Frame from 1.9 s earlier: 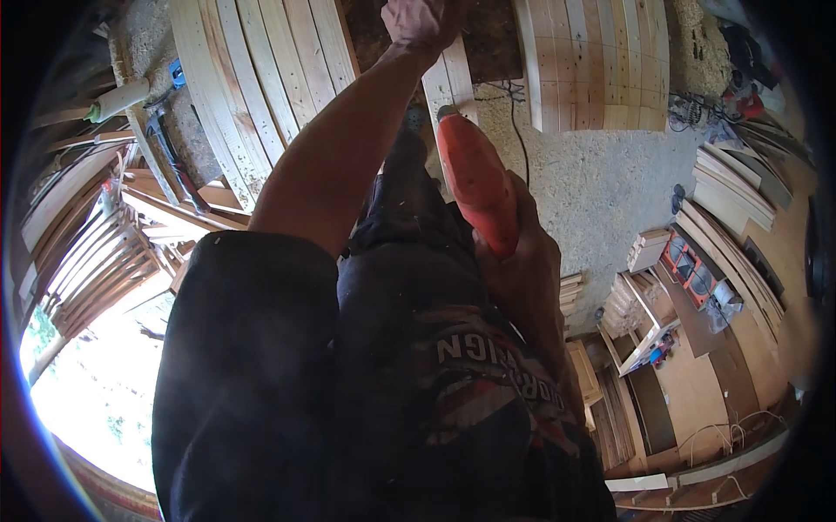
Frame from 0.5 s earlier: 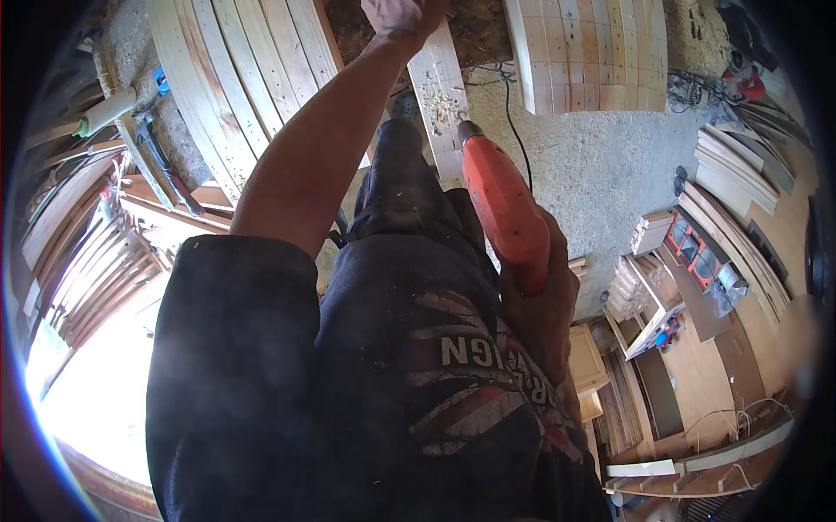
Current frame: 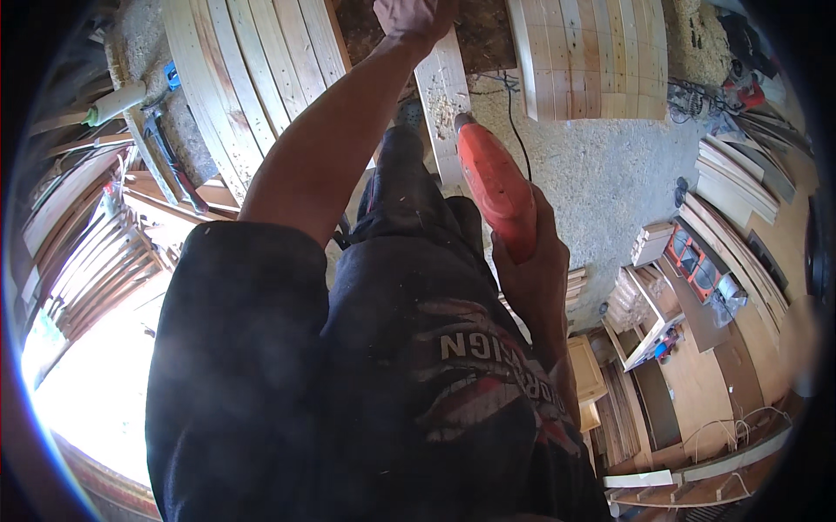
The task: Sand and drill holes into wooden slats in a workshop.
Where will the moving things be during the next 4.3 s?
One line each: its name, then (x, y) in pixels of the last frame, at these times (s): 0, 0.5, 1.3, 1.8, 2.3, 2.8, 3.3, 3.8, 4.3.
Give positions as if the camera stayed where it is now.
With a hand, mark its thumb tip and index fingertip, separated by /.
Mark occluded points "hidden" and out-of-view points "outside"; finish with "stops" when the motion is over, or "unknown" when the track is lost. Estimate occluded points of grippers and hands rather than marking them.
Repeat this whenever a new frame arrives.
orange electric drill: (495, 183) (527, 211) (506, 183) (498, 160) (576, 247) (582, 270) (593, 272) (600, 268) (520, 238)
pair of pale wooden slats: (441, 72) (441, 67) (440, 64) (439, 62) (433, 36) outside outside outside (444, 41)
right hand: (502, 237)/(530, 184) (525, 283)/(565, 226) (509, 239)/(545, 186) (508, 215)/(536, 159) (557, 305)/(590, 279) (556, 310)/(578, 294) (566, 310)/(586, 294) (573, 314)/(587, 303) (525, 296)/(558, 257)

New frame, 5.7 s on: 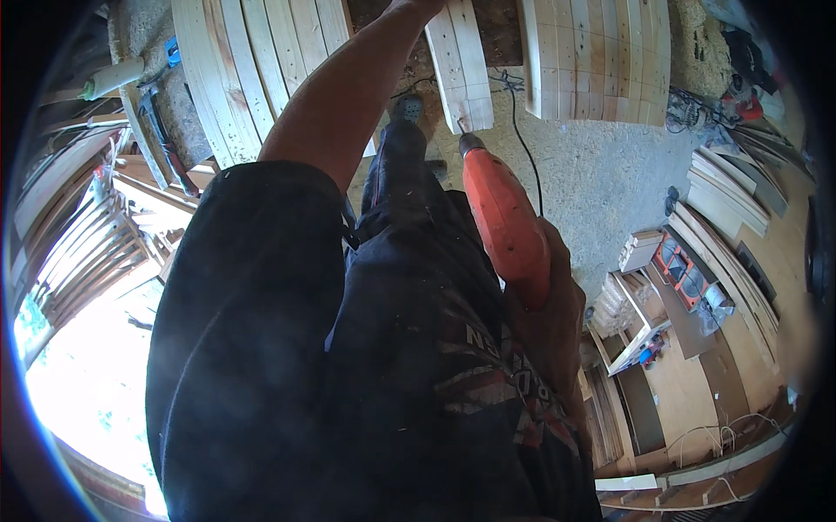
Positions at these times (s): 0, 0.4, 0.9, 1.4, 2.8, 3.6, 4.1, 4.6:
orange electric drill: (503, 215) (492, 193) (504, 215) (520, 202) (500, 191) (490, 162) (543, 217) (542, 221)
right hand: (496, 263)/(543, 213) (489, 243)/(529, 197) (498, 270)/(544, 215) (509, 273)/(566, 212) (506, 240)/(549, 180) (494, 202)/(525, 148) (540, 278)/(580, 227) (544, 286)/(580, 229)

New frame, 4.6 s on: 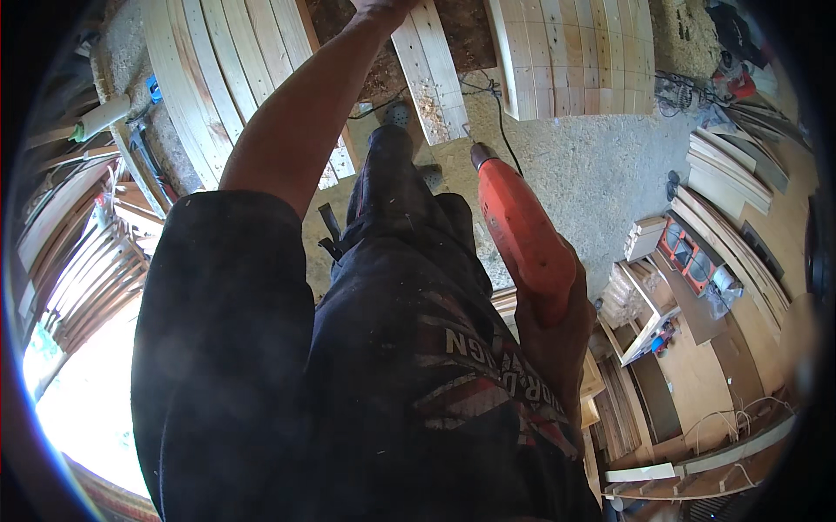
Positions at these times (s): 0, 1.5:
orange electric drill: (522, 228) (501, 208)
right hand: (528, 294)/(562, 235) (503, 272)/(536, 219)

